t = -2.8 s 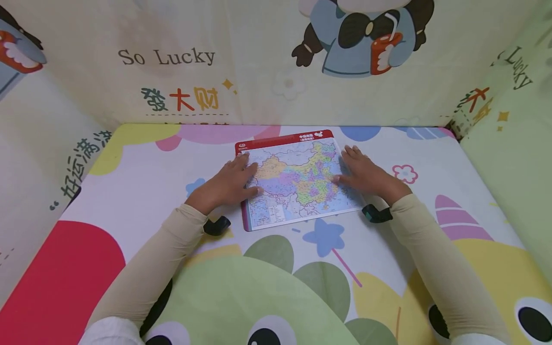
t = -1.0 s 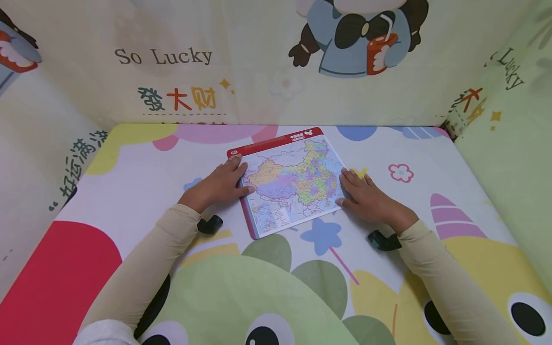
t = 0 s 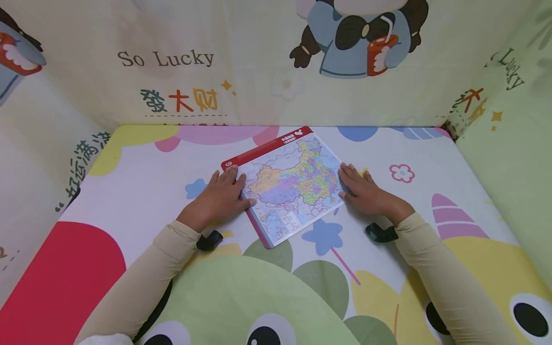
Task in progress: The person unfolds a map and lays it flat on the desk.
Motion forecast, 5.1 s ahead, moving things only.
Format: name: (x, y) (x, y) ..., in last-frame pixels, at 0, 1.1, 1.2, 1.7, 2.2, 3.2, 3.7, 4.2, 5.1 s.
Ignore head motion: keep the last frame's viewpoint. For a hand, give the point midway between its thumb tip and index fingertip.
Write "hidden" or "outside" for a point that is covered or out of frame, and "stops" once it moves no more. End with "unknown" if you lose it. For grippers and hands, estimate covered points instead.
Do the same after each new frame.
left hand: (247, 190) (246, 189) (245, 185) (245, 188) (244, 191) (245, 205) (245, 207) stops
right hand: (342, 182) (343, 178) (343, 178) (348, 179) (351, 182) (347, 170) (346, 168) (345, 164) (341, 160)

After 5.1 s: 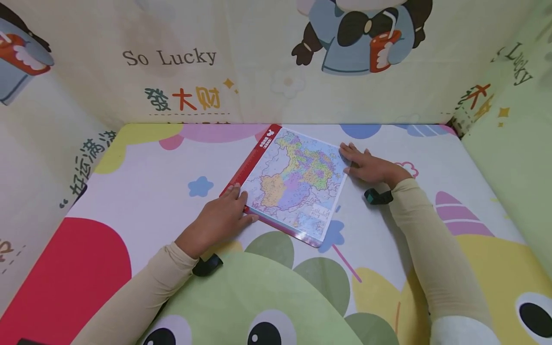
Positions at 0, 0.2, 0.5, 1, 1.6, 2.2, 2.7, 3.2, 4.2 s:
left hand: (249, 209) (249, 210) (250, 213) (251, 216) (254, 219) (258, 221) (255, 205) (251, 204) (255, 208)
right hand: (344, 158) (342, 155) (340, 153) (337, 149) (333, 143) (333, 139) (335, 145) (316, 165) (276, 211)

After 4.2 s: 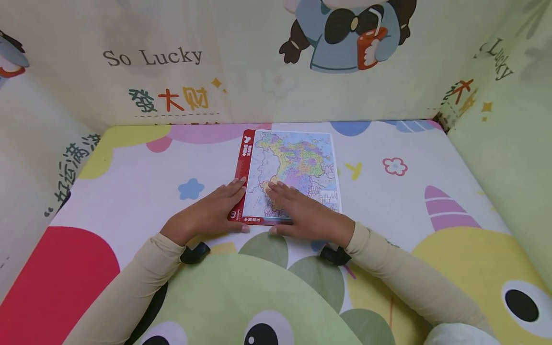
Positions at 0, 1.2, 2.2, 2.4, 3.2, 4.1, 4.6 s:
right hand: (268, 211) (267, 216) (271, 213) (273, 212) (281, 201) (285, 194) (291, 191)

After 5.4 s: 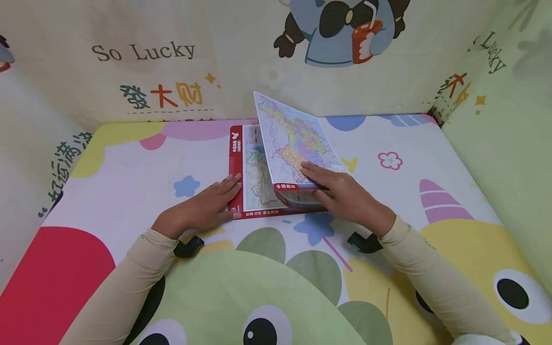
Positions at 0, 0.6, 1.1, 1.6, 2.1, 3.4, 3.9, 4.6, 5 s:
folding map of China with red border: (290, 162) (292, 161) (294, 160) (302, 160) (312, 158) (326, 155) (329, 156) (332, 158) (335, 158)
right hand: (306, 180) (317, 178) (337, 168) (357, 158) (380, 155) (422, 167) (430, 167) (441, 167) (445, 164)

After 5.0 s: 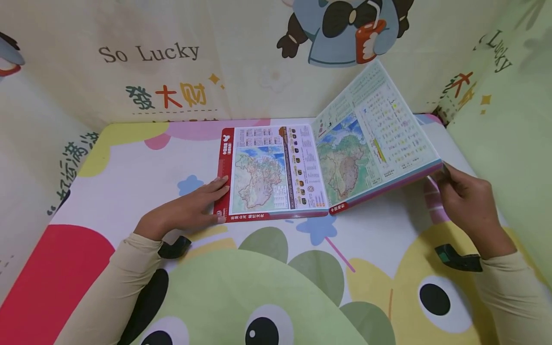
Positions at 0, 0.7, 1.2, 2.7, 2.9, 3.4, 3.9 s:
folding map of China with red border: (325, 161) (328, 162) (323, 161) (349, 166) stops
right hand: (442, 169) (446, 172) (445, 170) (454, 192) (452, 193) (448, 198) (446, 199)

